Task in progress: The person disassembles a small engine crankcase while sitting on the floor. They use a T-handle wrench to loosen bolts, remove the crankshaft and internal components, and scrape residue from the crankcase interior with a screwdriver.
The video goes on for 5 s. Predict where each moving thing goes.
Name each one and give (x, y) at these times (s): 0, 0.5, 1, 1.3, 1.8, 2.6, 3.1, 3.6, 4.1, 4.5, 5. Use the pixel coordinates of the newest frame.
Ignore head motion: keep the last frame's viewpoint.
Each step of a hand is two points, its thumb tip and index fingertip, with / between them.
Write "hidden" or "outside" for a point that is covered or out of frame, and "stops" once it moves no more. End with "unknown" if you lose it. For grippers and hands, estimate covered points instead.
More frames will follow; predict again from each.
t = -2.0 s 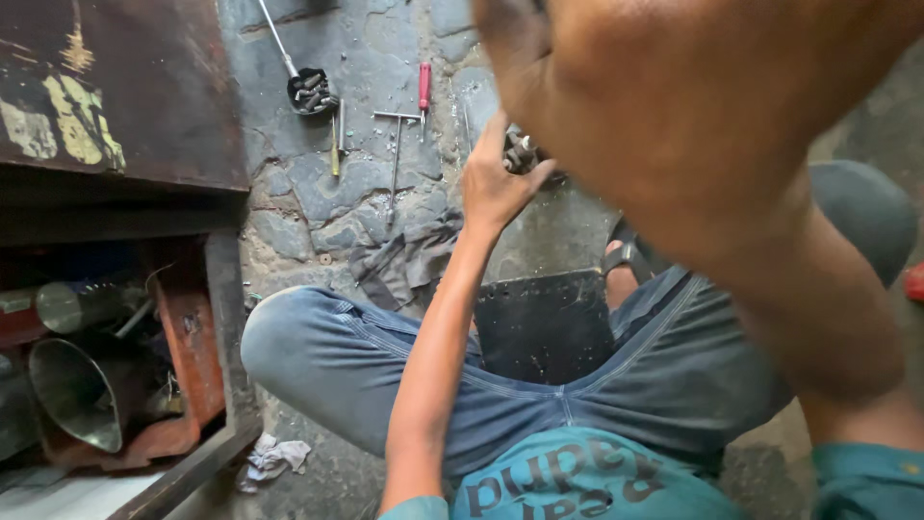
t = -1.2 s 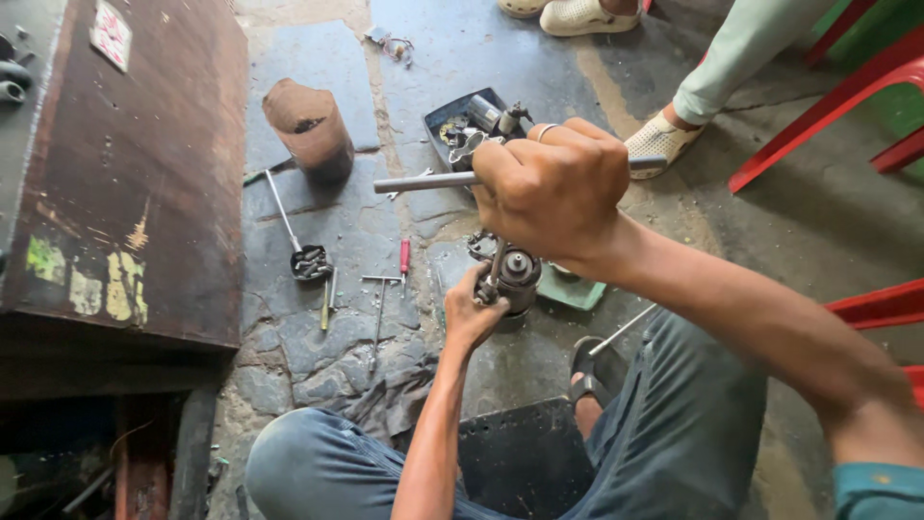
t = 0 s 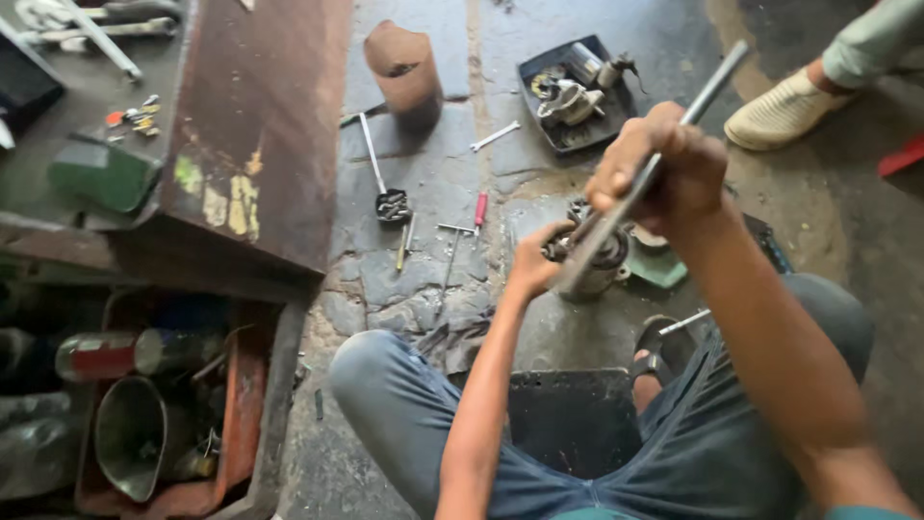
large T-handle socket wrench: (621, 205) (570, 191) (605, 176) (601, 160) (604, 176) (586, 171) (612, 177) (605, 166) (610, 166) (594, 163) (602, 171)
left hand: (574, 259)/(572, 225) (571, 259)/(560, 231) (583, 255)/(576, 234) (593, 247)/(569, 245) (590, 251)/(567, 241) (588, 257)/(567, 238) (590, 257)/(570, 238) (590, 257)/(569, 236) (591, 260)/(570, 236) (588, 261)/(572, 236) (582, 276)/(572, 242)
right hand: (679, 92)/(614, 160) (598, 124)/(569, 160) (636, 85)/(615, 158) (635, 148)/(621, 123) (680, 121)/(618, 151) (634, 141)/(607, 124) (615, 63)/(623, 145) (610, 134)/(639, 93) (577, 131)/(645, 94) (605, 48)/(589, 125) (628, 113)/(626, 118)

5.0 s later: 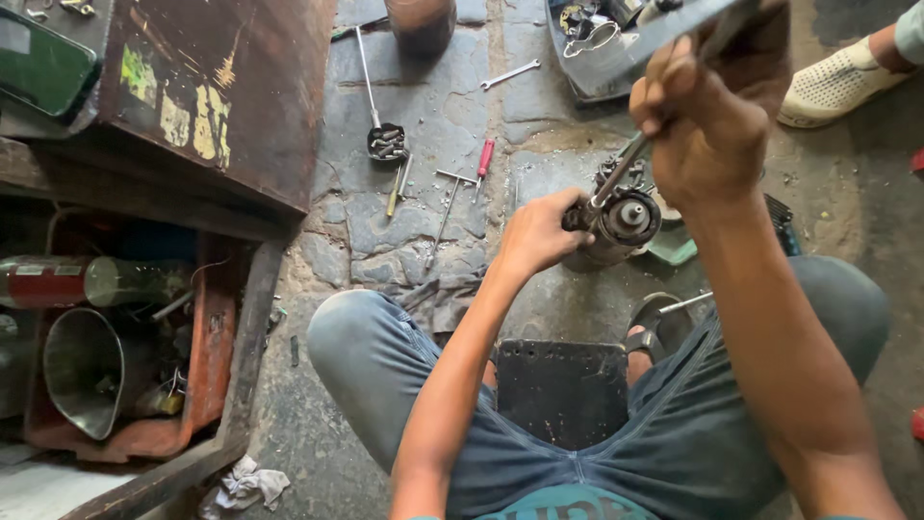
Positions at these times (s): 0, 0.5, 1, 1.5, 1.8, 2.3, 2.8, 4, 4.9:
large T-handle socket wrench: (657, 123) (658, 153) (733, 147) (894, 169) (892, 173) (850, 194) outside (702, 337) (704, 333)
long thin bolt: hidden hidden hidden (683, 177) (665, 189) stops
left hand: (593, 241)/(587, 202) (591, 227)/(584, 205) (588, 224)/(582, 207) (682, 201)/(686, 176) (631, 184)/(649, 154) (575, 242)/(565, 216) (590, 222)/(583, 217) (592, 221)/(584, 217) (604, 265)/(661, 221)
right hand: (709, 50)/(699, 58) (680, 64)/(606, 116) (905, 74)/(774, 119) outside outside outside/(923, 149) outside (667, 373)/(672, 392) (655, 386)/(634, 407)

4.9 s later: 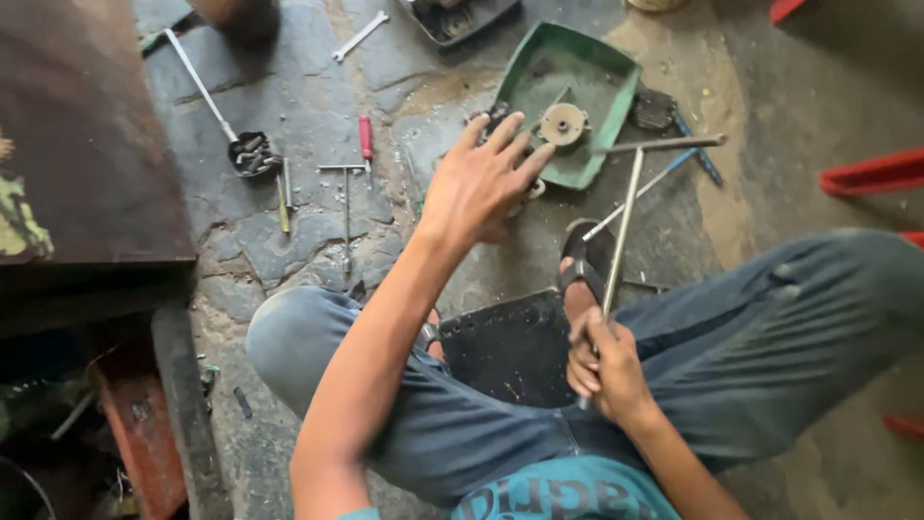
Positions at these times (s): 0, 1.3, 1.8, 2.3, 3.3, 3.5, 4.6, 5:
large T-handle socket wrench: (621, 246) (623, 214) (702, 79) (649, 62) (667, 96) (683, 102) (712, 85) (729, 80)
metal motor housing with armature: (513, 205) (513, 205) (513, 205) (513, 205) (468, 185) (474, 183) (501, 162) (489, 146)
black cylindrical casing with brush holder: (505, 144) (473, 127) (525, 32) (493, 96) (516, 100) stops
left hand: (507, 212)/(544, 149) (486, 148)/(467, 64) (536, 71)/(529, 6) (501, 132)/(512, 116) (429, 238)/(454, 231) (418, 187)/(470, 200) (485, 191)/(516, 184) (495, 176)/(489, 162)
right hand: (591, 312)/(578, 338) (603, 302)/(600, 324) (682, 140)/(665, 157) (633, 179)/(614, 179) (714, 191)/(660, 190) (698, 171)/(666, 172) (753, 142)/(707, 154) (762, 129)/(721, 145)

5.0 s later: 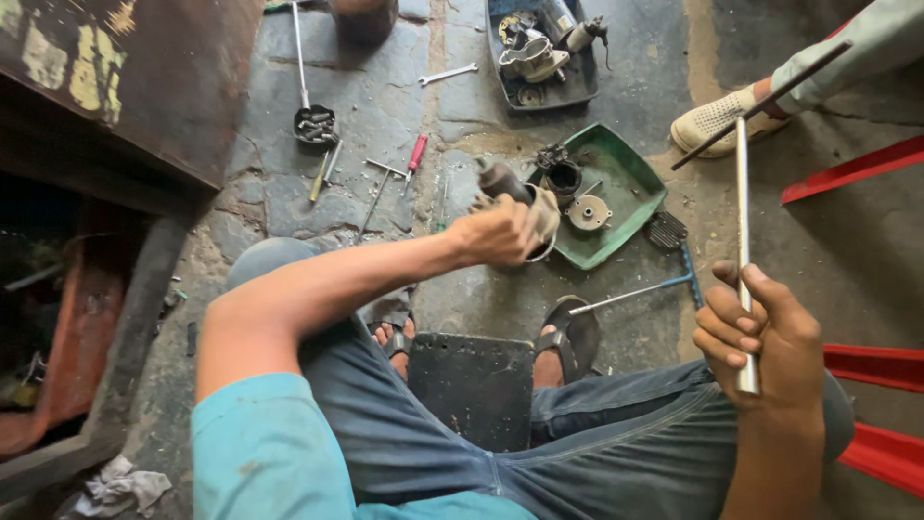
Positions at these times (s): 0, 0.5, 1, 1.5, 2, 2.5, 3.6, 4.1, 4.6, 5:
large T-handle socket wrench: (744, 224) (772, 212) (754, 204) (753, 197) (776, 232) (776, 467) (661, 359) stops
metal motor housing with armature: (523, 205) (557, 208) (590, 220) (544, 230) (550, 228) (543, 247) (546, 236) stops
small T-handle socket wrench: (375, 198) (375, 198) (375, 198) (375, 198) (375, 198) (375, 198) (375, 198) (387, 189) (479, 185) (649, 178)
left hand: (520, 231)/(519, 217) (536, 225)/(525, 203) (572, 246)/(558, 206) (511, 258)/(500, 220) (517, 255)/(521, 216) (505, 263)/(530, 219) (436, 208)/(412, 186) (379, 213)/(369, 216) (496, 153)/(496, 141) (564, 188)/(560, 170)
right hand: (758, 273)/(721, 274) (774, 268)/(739, 270) (777, 268)/(736, 268) (765, 288)/(724, 279) (822, 324)/(778, 309) (719, 497)/(721, 503) (686, 321)/(678, 321) outside (684, 116)/(653, 126) (705, 176)/(689, 168)

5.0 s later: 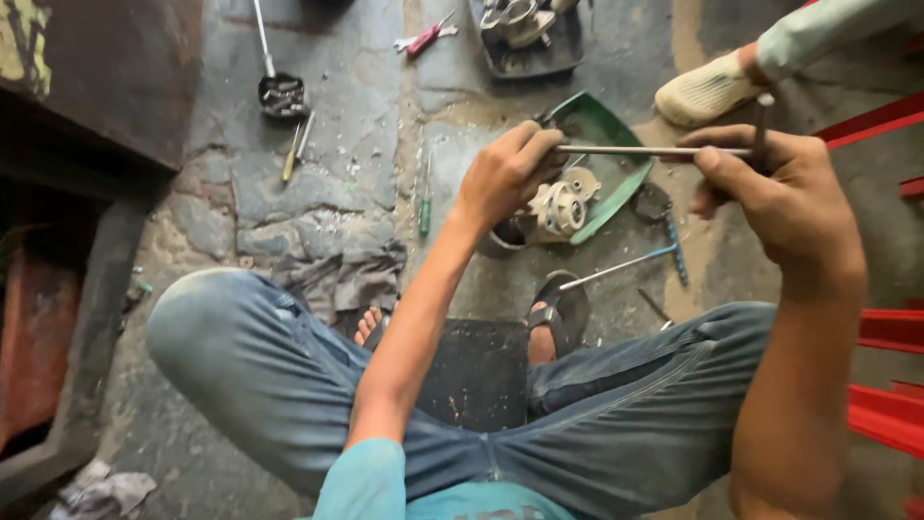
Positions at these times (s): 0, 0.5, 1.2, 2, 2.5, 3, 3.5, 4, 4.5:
metal motor housing with armature: (549, 209) (546, 214) (548, 215) (548, 214) (548, 212) (553, 219) (552, 222) (549, 220) (544, 238)
small T-handle socket wrench: (664, 150) (625, 175) (642, 185) (636, 186) (628, 172) (623, 188) (624, 194) (626, 197) (571, 175)
left hand: (559, 160)/(557, 140) (545, 220)/(521, 191) (551, 214)/(526, 191) (551, 211)/(525, 187) (552, 225)/(524, 186) (522, 230)/(539, 186) (522, 232)/(534, 203) (517, 233)/(532, 204) (509, 249)/(521, 203)
right hand: (714, 146)/(694, 138) (674, 134)/(667, 159) (702, 145)/(687, 176) (698, 150)/(694, 171) (683, 118)/(690, 126) (680, 151)/(679, 149) (714, 173)/(717, 168) (694, 176)/(700, 181) (601, 140)/(620, 171)

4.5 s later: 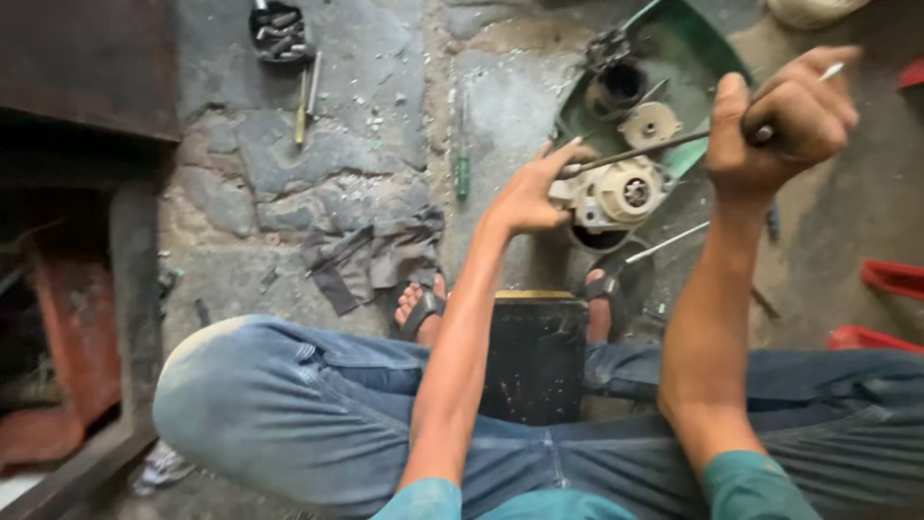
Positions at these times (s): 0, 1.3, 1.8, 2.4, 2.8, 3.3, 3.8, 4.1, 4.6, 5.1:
metal motor housing with armature: (612, 195) (594, 184) (556, 190) (552, 195) (549, 196) (553, 195) (564, 190) (567, 196) (567, 196) (594, 190)
small T-handle socket wrench: (679, 142) (562, 130) (577, 137) (585, 122) (583, 126) (583, 111) (581, 127) (609, 125) (873, 90) (767, 149)
left hand: (568, 208)/(584, 150) (547, 189)/(527, 144) (554, 193)/(537, 145) (554, 198)/(539, 148) (559, 194)/(546, 139) (560, 199)/(546, 146) (550, 193)/(543, 152) (546, 167)/(550, 151) (725, 50)/(719, 37) (563, 211)/(544, 158)
right hand: (725, 84)/(747, 130) (607, 63)/(558, 117) (611, 104)/(599, 101) (632, 83)/(588, 101) (593, 105)/(593, 98) (593, 109)/(594, 92) (621, 96)/(555, 122) (665, 119)/(597, 130) outside/(897, 75) (813, 90)/(794, 66)

